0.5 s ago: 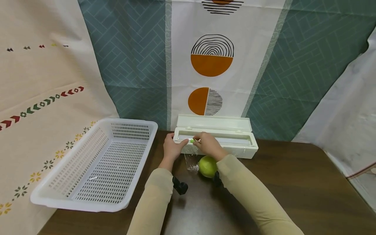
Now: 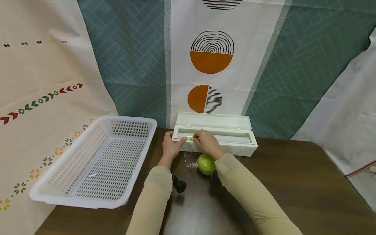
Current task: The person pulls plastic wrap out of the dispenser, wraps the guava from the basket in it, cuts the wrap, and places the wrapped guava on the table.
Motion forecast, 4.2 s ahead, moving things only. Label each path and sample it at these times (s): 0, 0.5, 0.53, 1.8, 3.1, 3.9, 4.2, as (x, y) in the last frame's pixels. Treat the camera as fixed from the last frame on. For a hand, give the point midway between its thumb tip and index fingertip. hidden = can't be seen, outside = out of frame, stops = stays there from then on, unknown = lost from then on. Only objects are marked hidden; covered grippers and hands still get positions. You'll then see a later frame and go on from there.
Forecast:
small green slide cutter: (191, 138) (191, 139) (191, 139) (195, 138) (198, 139) stops

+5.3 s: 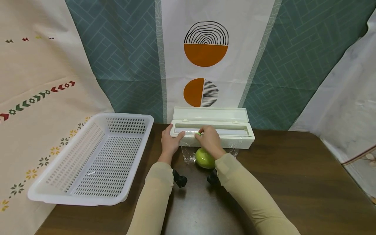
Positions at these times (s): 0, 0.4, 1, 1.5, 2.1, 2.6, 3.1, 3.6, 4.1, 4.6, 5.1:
small green slide cutter: (200, 134) (201, 134) (203, 134) (205, 135) (205, 135) (206, 134) (206, 134) (207, 134) stops
right hand: (195, 134) (196, 134) (197, 134) (199, 134) (200, 134) (201, 134) (201, 134) stops

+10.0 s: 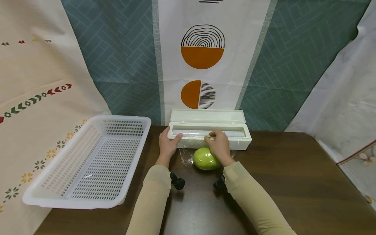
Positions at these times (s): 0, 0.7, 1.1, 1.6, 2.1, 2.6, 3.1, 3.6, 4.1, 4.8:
small green slide cutter: (209, 136) (209, 136) (210, 136) (210, 136) (211, 136) (212, 136) (213, 137) (215, 137) stops
right hand: (206, 136) (206, 136) (207, 136) (208, 136) (209, 136) (210, 136) (211, 136) stops

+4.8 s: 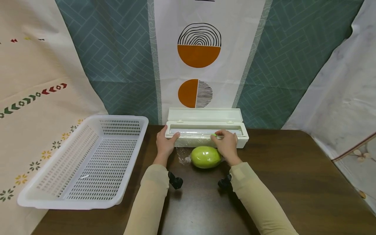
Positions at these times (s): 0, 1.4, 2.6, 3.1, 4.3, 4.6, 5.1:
small green slide cutter: (214, 135) (218, 135) (221, 135) (222, 135) (223, 135) stops
right hand: (212, 135) (215, 135) (218, 136) (219, 136) (220, 136) stops

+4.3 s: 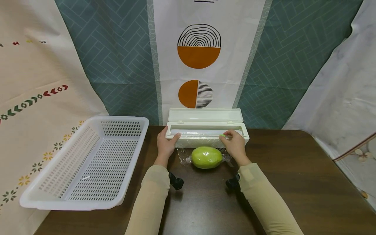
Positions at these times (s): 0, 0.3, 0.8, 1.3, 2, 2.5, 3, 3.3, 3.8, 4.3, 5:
right hand: (220, 136) (223, 136) (223, 136) (223, 136) (224, 136) (225, 136) stops

